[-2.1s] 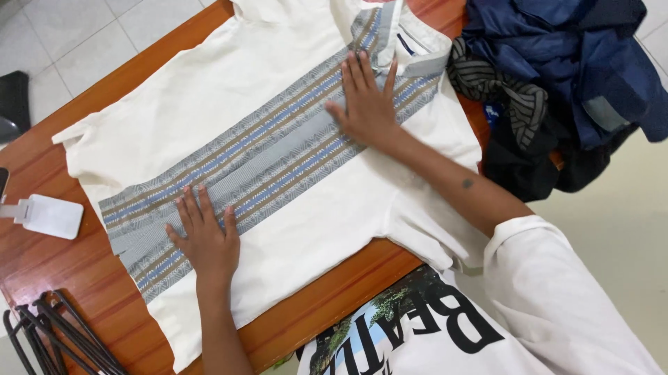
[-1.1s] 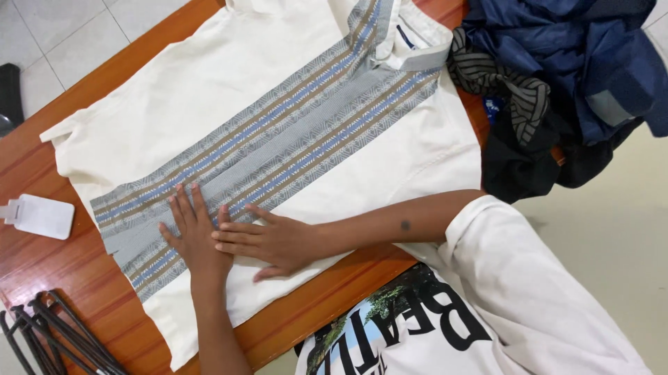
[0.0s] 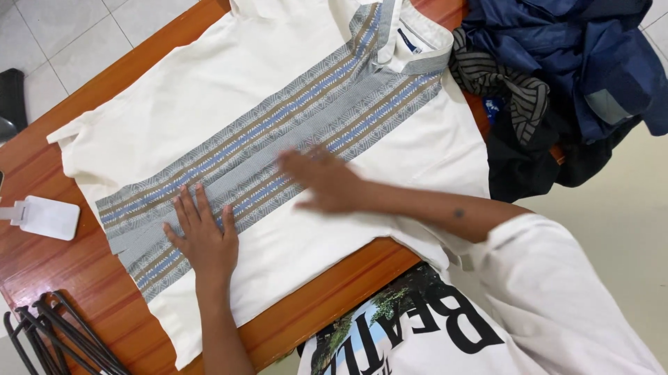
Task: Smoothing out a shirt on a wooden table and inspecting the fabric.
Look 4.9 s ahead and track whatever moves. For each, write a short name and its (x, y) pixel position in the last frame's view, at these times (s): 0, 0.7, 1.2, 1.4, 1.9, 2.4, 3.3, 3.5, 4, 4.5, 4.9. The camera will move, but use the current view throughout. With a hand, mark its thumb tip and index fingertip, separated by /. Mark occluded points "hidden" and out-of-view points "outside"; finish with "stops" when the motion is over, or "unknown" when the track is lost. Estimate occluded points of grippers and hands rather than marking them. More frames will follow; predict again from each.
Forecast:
white shirt with grey striped panel: (280, 151) (278, 144) (250, 178) (250, 170) (259, 159) (245, 173) (246, 179) (240, 174) (252, 166) (248, 178) (249, 170)
left hand: (227, 207)/(197, 187) (226, 210)/(198, 188) (297, 171)/(286, 143) (370, 157)/(355, 125) (174, 229)/(142, 213) (118, 246)/(90, 228) (358, 142)/(360, 107) (389, 136)/(381, 95) (161, 231)/(132, 219) (106, 265)/(81, 247) (140, 255)/(129, 230)
right hand: (296, 206)/(279, 164) (290, 229)/(266, 191) (349, 141)/(350, 104) (357, 148)/(349, 102) (372, 116)/(369, 77) (174, 276)/(143, 248) (380, 110)/(378, 81) (387, 104)/(387, 74) (334, 131)/(336, 94) (174, 280)/(141, 247) (343, 171)/(340, 127)

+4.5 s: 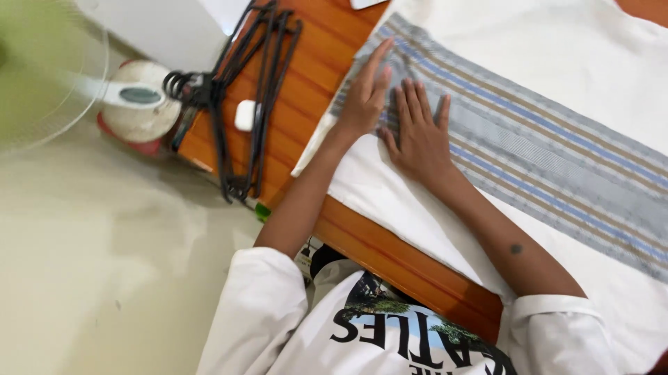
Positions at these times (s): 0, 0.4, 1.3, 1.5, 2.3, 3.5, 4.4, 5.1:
white shirt with grey striped panel: (532, 156) (518, 147) (512, 144) (520, 151) (529, 155) (517, 158) (511, 150) (503, 142)
left hand: (385, 69)/(388, 38) (385, 87)/(402, 66) (447, 117)/(447, 84) (405, 64)/(412, 60) (386, 68)/(388, 62) (513, 194)/(538, 161) (440, 115)/(440, 74) (428, 115)/(422, 77)
right hand: (381, 129)/(400, 87) (562, 240)/(612, 218) (606, 263)/(644, 260) (549, 211)/(587, 193) (471, 179)/(500, 140) (662, 273)/outside (488, 105)/(495, 97) (467, 106)/(472, 100)

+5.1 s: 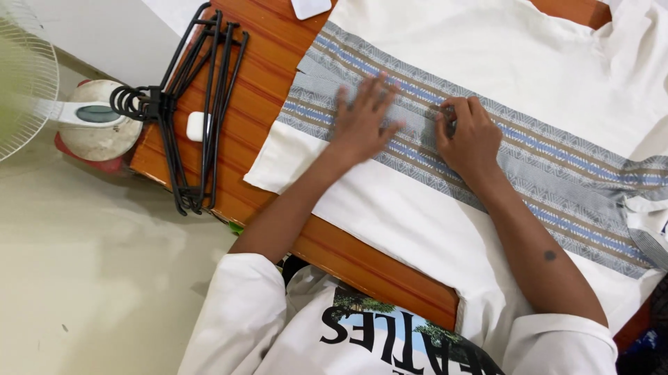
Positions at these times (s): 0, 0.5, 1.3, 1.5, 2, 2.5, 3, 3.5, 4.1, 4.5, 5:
left hand: (402, 123)/(395, 84) (384, 103)/(377, 67) (385, 103)/(377, 68) (384, 102)/(377, 67) (384, 102)/(377, 65) (386, 101)/(378, 64) (387, 101)/(379, 65) (355, 75)/(324, 42) (402, 119)/(391, 73) (420, 153)/(417, 103) (375, 99)/(367, 63)

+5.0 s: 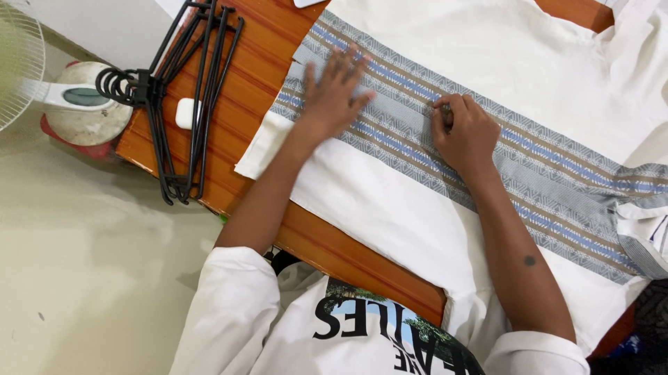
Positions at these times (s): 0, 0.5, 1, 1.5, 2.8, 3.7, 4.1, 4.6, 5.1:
left hand: (371, 93)/(364, 56) (422, 153)/(421, 103) (379, 88)/(352, 44) (369, 83)/(351, 42) (419, 152)/(423, 110) (397, 111)/(372, 127) (407, 114)/(388, 127) (411, 127)/(394, 140) (419, 152)/(427, 112)
right hand: (437, 107)/(439, 109) (438, 107)/(441, 104) (439, 109)/(441, 107) (436, 110)/(440, 109) (441, 109)/(443, 108) (454, 141)/(471, 157) (436, 145)/(454, 159) (438, 143)/(454, 160) (449, 135)/(459, 154)

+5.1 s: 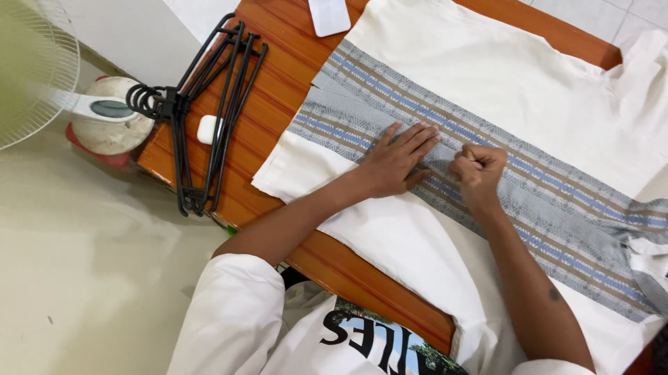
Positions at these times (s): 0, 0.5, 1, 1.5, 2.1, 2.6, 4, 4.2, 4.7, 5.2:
white shirt with grey striped panel: (480, 172) (485, 169) (485, 172) (484, 171) (483, 170) (484, 170) (473, 168) stops
left hand: (430, 173)/(438, 136) (434, 173)/(444, 137) (433, 173)/(442, 136) (433, 173)/(441, 137) (432, 171)/(440, 136) (433, 172)/(442, 135) (382, 101)/(370, 67) (375, 98)/(352, 60) (390, 116)/(388, 80) (425, 175)/(434, 136)
right hand: (460, 158)/(470, 177) (481, 154)/(485, 172) (475, 157)/(488, 175) (459, 156)/(475, 174) (460, 155)/(472, 171) (460, 156)/(472, 172) (482, 130)/(460, 125) (479, 128)/(493, 101) (470, 127)/(504, 97) (475, 132)/(481, 101)

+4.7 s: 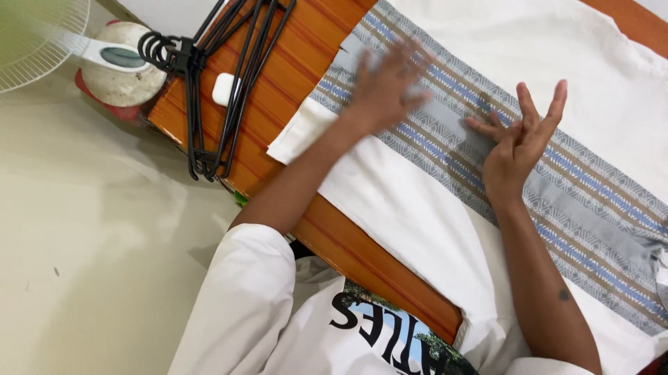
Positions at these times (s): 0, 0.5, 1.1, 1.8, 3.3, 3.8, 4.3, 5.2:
white shirt with grey striped panel: (501, 161) (506, 163) (511, 164) (518, 168) (511, 165) (514, 164) stops
left hand: (428, 95)/(431, 55) (457, 165)/(473, 123) (459, 155)/(469, 109) (459, 145)/(467, 95) (442, 102)/(414, 92) (428, 90)/(399, 98) (455, 132)/(459, 84) (424, 76)/(414, 33)
right hand: (516, 117)/(564, 88) (519, 124)/(535, 89) (492, 124)/(507, 97) (488, 126)/(493, 108) (487, 128)/(486, 116) (488, 126)/(489, 114) (506, 119)/(507, 109) (506, 120)/(510, 111)

